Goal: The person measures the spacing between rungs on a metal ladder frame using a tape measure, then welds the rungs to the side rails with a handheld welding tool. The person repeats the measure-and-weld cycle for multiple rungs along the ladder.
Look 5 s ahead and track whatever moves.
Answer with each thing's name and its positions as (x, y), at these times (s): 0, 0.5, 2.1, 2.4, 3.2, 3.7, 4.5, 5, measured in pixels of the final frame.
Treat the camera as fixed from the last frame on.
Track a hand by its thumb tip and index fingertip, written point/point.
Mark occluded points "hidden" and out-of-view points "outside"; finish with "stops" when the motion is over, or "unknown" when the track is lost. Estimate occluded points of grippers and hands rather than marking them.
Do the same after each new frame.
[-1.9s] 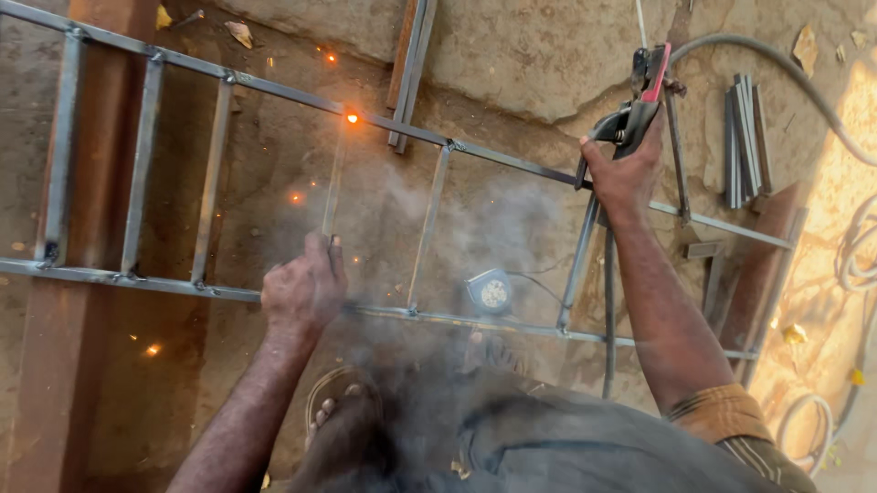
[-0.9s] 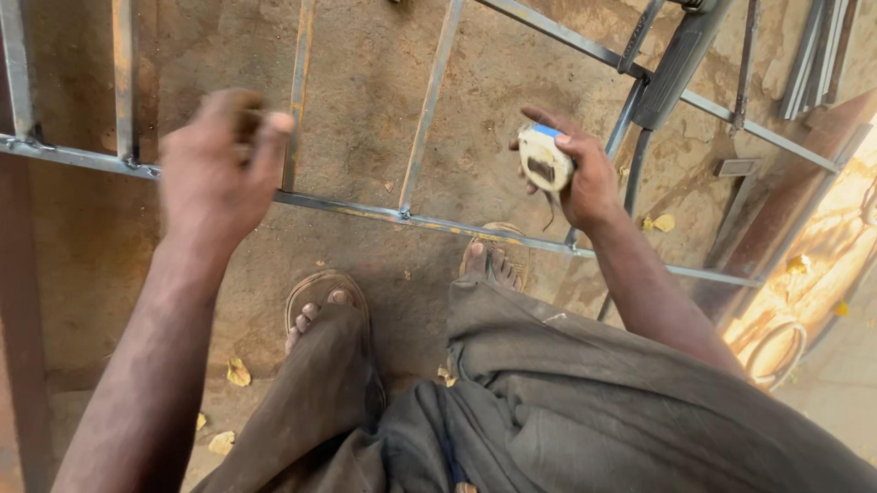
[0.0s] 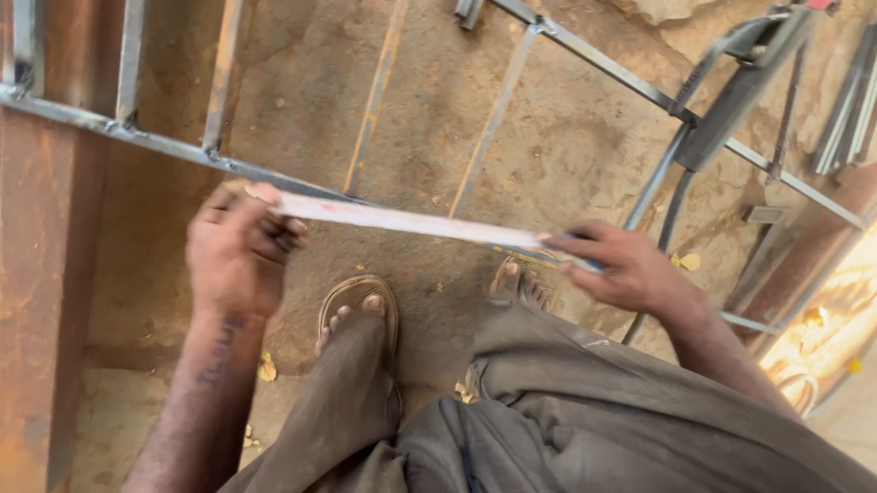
black and red welding electrode holder: (747, 85) (747, 85) (747, 85) (747, 85) (789, 61) (839, 74) (655, 253) (646, 255)
blue and white tape measure: (575, 255) (549, 255) (554, 238) (552, 238) (598, 230) stops
grey steel rung with rust streaks: (378, 89) (378, 89) (371, 99) (380, 89) (373, 82) (375, 53) (376, 29) (379, 26)
left hand: (283, 194)/(281, 192) (356, 213)/(347, 207) (370, 117)/(299, 53) (380, 133)/(320, 17) (342, 189)/(322, 181) (351, 165)/(326, 163) (350, 144)/(334, 147) (347, 139)/(333, 129)
right hand: (558, 270)/(533, 241) (544, 267)/(517, 238) (544, 249)/(515, 225) (546, 250)/(518, 225) (680, 94)/(836, 69) (707, 136)/(826, 85) (582, 312)/(683, 207) (574, 310)/(670, 207)

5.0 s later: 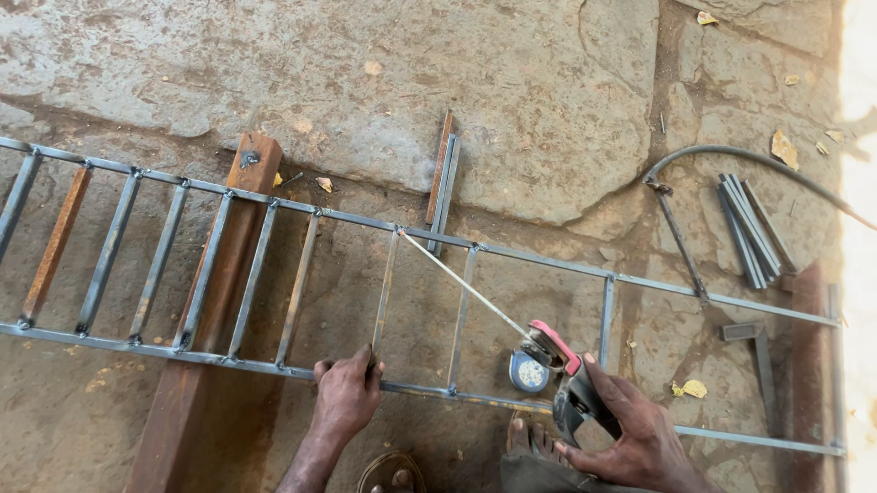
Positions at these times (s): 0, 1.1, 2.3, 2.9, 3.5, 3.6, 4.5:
black and red welding electrode holder: (575, 383) (573, 378) (626, 258) (601, 284) stops
blue and white tape measure: (529, 371) (529, 371) (529, 371) (508, 348) (532, 392) (538, 396) (533, 389)
grey steel rung with rust streaks: (385, 301) (381, 309) (383, 322) stops
left hand: (380, 366)/(372, 362) (379, 367)/(372, 359) (378, 394)/(351, 348) (408, 391)/(401, 381) (308, 377)/(301, 379) (295, 392)/(296, 401) (353, 408)/(337, 442)
right hand: (566, 450)/(587, 349) (561, 444)/(583, 346) (589, 280)/(655, 245) (517, 367)/(515, 335) (570, 419)/(530, 399) (579, 423)/(537, 403) (566, 413)/(532, 405)

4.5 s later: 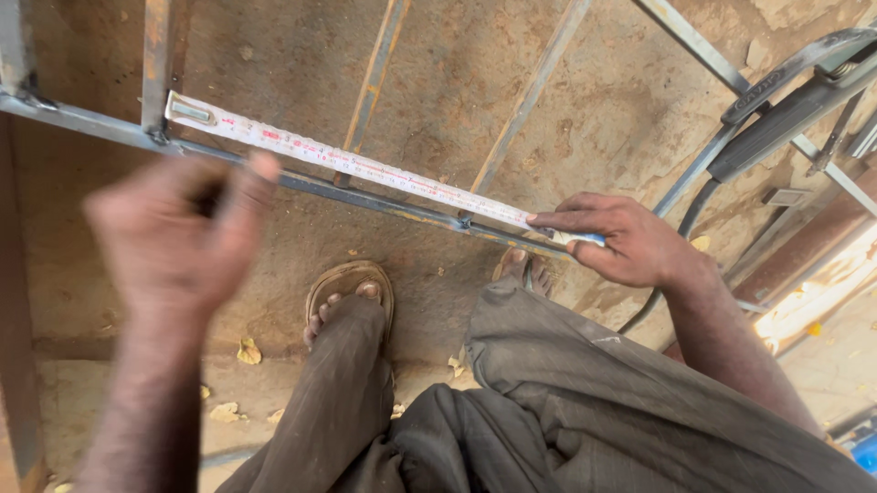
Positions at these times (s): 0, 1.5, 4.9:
blue and white tape measure: (578, 237) (605, 237) (527, 201)
left hand: (266, 160)/(237, 202) (311, 163)/(311, 161) unknown
right hand: (577, 246)/(536, 217) (599, 241)/(564, 216) (516, 206)/(486, 173)

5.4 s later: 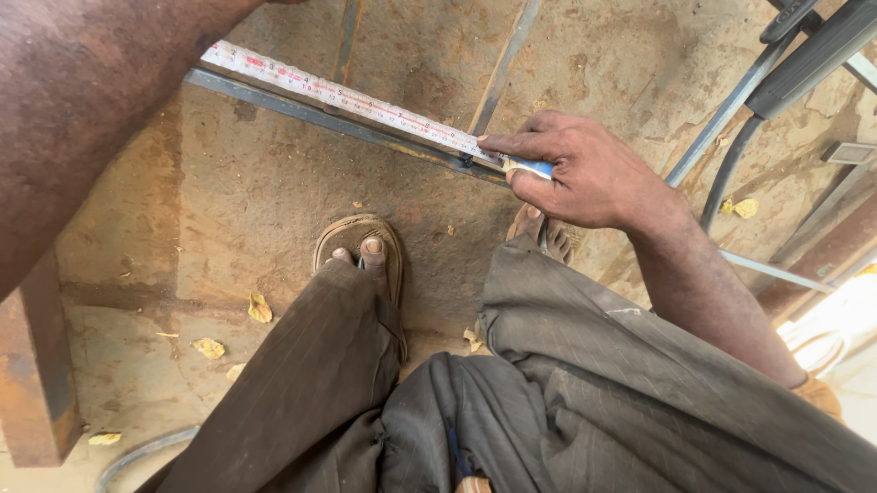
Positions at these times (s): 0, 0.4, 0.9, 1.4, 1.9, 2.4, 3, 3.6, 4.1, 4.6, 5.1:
black and red welding electrode holder: (814, 58) (814, 58) (814, 58) outside outside (670, 398) (640, 368) (634, 345) (631, 340) (622, 336) (617, 325)
blue and white tape measure: (529, 167) (531, 169) (569, 152) (566, 185) stops
grey steel rung with rust streaks: hidden hidden (327, 22) outside outside (343, 9) outside outside outside outside outside
right hand: (521, 176)/(488, 142) (527, 180)/(490, 133) (550, 162)/(561, 111) (758, 31)/outside (844, 345)/outside (646, 445)/(720, 376) (655, 431)/(685, 363) (666, 417)/(682, 349) (666, 410)/(674, 346) (659, 397)/(664, 345) (661, 373)/(682, 310)

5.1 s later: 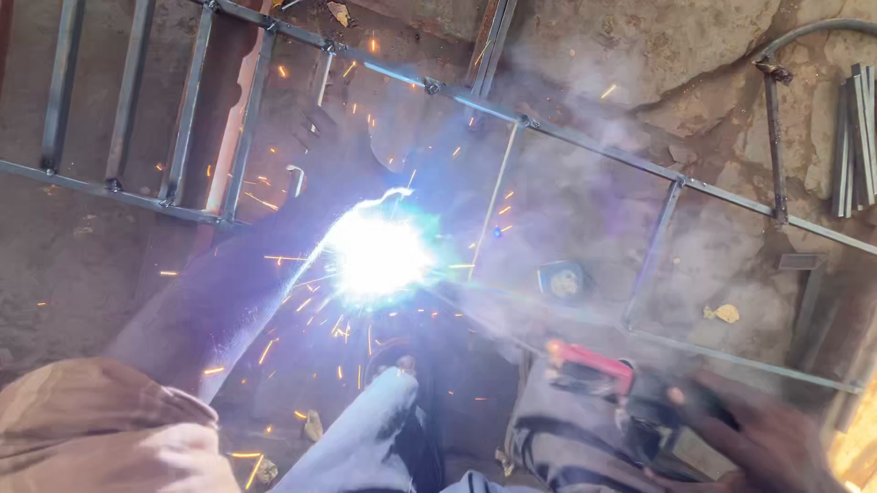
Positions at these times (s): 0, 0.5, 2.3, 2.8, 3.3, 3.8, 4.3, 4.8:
black and red welding electrode holder: (636, 392) hidden (747, 102) stops
blue and white tape measure: (562, 281) (562, 281) (595, 242) (506, 291) (515, 313) (611, 311) (645, 302) (646, 294)
rusty orange steel rung: (481, 41) hidden (528, 105) (457, 209) (498, 223) (322, 62) (408, 144) (398, 131)
left hand: (420, 176)/(367, 77) (406, 194)/(355, 135) (491, 144)/(483, 156) (431, 244)/(440, 259) (469, 267)/(476, 288) (334, 128)/(322, 138) (388, 162)/(372, 142) (380, 163)/(366, 151)
right hand: (692, 438)/(690, 375) outside/(872, 296) (604, 230)/(606, 218) (496, 315)/(481, 254) (504, 336)/(489, 290) (596, 317)/(583, 287) (628, 305)/(619, 274) (630, 304)/(620, 272)

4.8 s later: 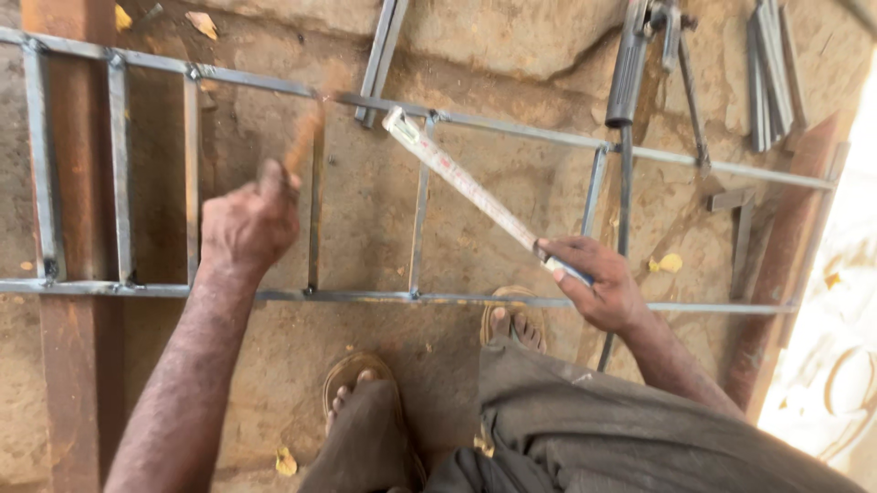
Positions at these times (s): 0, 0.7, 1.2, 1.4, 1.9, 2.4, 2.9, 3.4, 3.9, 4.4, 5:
blue and white tape measure: (567, 270) (563, 274) (563, 268) (555, 270) (555, 264) (555, 263) (555, 261) (554, 261) (547, 162) (524, 145) (526, 141)
rusty orange steel rung: (296, 153) (243, 133) (153, 215) (235, 176) (247, 168) (265, 177) (265, 175) (263, 175) (268, 176) (287, 187) (289, 189)
left hand: (288, 187)/(272, 177) (249, 167)/(231, 189) (176, 219)/(173, 205) (258, 189)/(235, 174) (267, 207)/(251, 222) (274, 216)/(263, 229) (274, 216)/(261, 230) (273, 216)/(260, 228) (282, 214)/(258, 215) (298, 217)/(276, 217) (301, 225)/(276, 222)
right hand: (559, 278)/(545, 249) (555, 276)/(540, 249) (552, 273)/(536, 248) (547, 274)/(530, 249) (548, 267)/(531, 241) (546, 266)/(530, 239) (546, 265)/(530, 239) (545, 263)/(527, 239) (531, 180)/(509, 158) (514, 155)/(492, 143) (512, 152)/(495, 148)

